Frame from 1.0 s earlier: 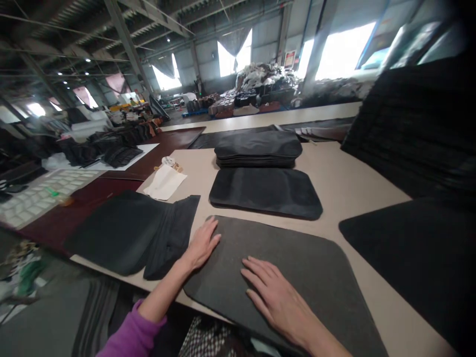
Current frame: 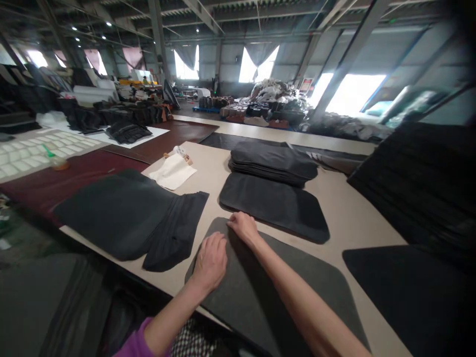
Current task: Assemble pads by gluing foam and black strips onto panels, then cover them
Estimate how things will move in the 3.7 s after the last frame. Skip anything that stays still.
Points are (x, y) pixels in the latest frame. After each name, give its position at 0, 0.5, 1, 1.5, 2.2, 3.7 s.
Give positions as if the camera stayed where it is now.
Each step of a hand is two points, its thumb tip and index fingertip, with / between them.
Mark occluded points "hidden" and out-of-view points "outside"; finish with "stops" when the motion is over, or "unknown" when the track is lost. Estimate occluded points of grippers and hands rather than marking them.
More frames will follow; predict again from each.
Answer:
left hand: (224, 250)/(230, 242) (227, 249)/(228, 235) (218, 251)/(225, 247) (230, 248)/(225, 232) (227, 251)/(224, 234) (252, 245)/(247, 228)
right hand: (229, 222)/(231, 222) (226, 230)/(226, 230) (232, 221)/(233, 223) (227, 219)/(228, 218) (223, 237)/(220, 227) (260, 261)/(263, 245)

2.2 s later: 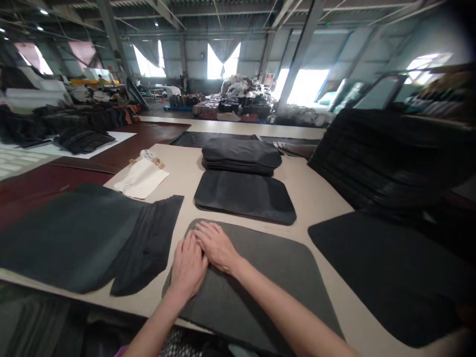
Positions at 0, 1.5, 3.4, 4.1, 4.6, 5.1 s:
amber glue bottle with green nozzle: hidden outside hidden hidden (214, 299) (235, 231)
left hand: (205, 252)/(201, 236) (229, 240)/(223, 224) (266, 274)/(266, 248) (211, 250)/(215, 238) (204, 260)/(210, 244) (228, 273)/(224, 248)
right hand: (200, 239)/(196, 229) (237, 255)/(239, 239) unknown

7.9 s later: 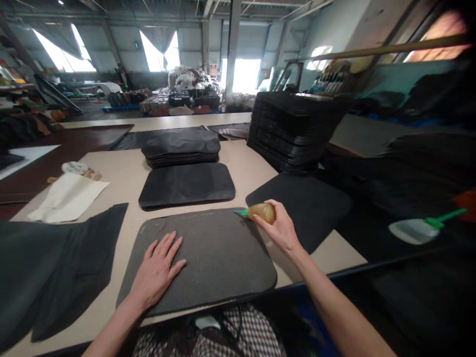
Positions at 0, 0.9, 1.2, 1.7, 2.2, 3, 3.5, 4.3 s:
amber glue bottle with green nozzle: (261, 213) (303, 245) (221, 281) (150, 280) (165, 293) (289, 276) (328, 262) (323, 287)
left hand: (183, 262)/(183, 239) (174, 256)/(178, 236) (159, 260)/(167, 242) (155, 252)/(166, 247) (156, 259)/(166, 248) (165, 276)/(171, 249) stops
right hand: (255, 215)/(264, 204) (305, 246)/(313, 234) (219, 291)/(225, 259) (137, 292)/(148, 266) (153, 306)/(158, 277) (287, 289)/(279, 256) (328, 269)/(331, 245) (326, 294)/(324, 267)

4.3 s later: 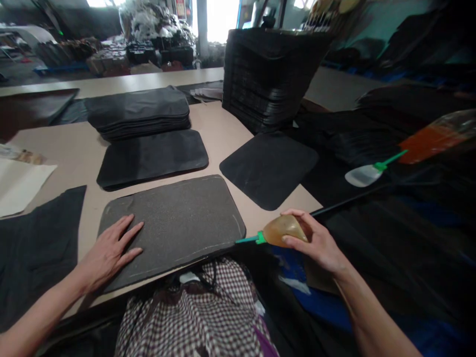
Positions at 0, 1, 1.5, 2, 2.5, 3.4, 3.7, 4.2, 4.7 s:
amber glue bottle with green nozzle: (283, 232) hidden hidden hidden (316, 180) stops
black fabric strip: hidden hidden hidden (33, 215) (194, 257) (202, 217) stops
left hand: (139, 250)/(142, 224) (87, 254)/(96, 235) (63, 229)/(69, 216) (44, 230)/(55, 217) (163, 251)/(168, 231) (194, 180)/(194, 179) (194, 181)/(195, 178) (196, 190)/(196, 185) (196, 189)/(196, 185)

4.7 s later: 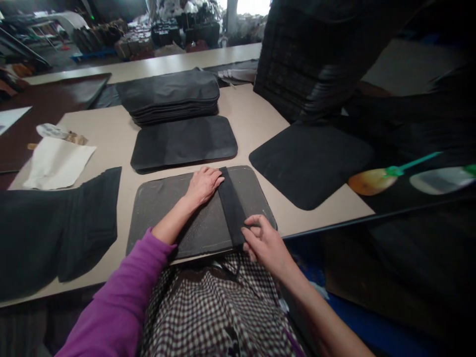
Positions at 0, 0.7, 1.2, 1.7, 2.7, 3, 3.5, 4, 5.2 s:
black fabric strip: hidden hidden hidden hidden (173, 247) (173, 244) (174, 223) (175, 220) (171, 217)
left hand: (224, 179)/(223, 175) (223, 182)/(223, 176) (226, 184)/(223, 177) (107, 203)/(113, 198) (146, 232)/(152, 212) (159, 210)/(158, 210) (165, 182)/(163, 184) (169, 183)/(168, 178) (167, 196)/(171, 187)
right hand: (241, 227)/(246, 225) (240, 235)/(240, 234) (247, 245)/(236, 234) (224, 242)/(218, 232) (164, 238)/(166, 247) (166, 236)/(165, 227) (177, 235)/(173, 226) (177, 233)/(174, 229) (170, 250)/(172, 250)

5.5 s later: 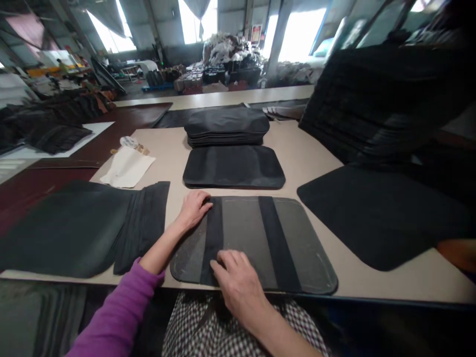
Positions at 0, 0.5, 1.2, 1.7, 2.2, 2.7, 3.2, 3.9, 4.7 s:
left hand: (211, 204)/(211, 198) (210, 199)/(209, 199) (209, 198)/(209, 193) (220, 229)/(224, 219) (202, 200)/(204, 198) (204, 199)/(201, 201) (204, 197)/(202, 198) (200, 196)/(202, 195) (201, 196)/(207, 199)
right hand: (222, 273)/(214, 269) (224, 273)/(213, 267) (224, 274)/(213, 264) (226, 274)/(214, 267) (216, 256)/(207, 250) stops

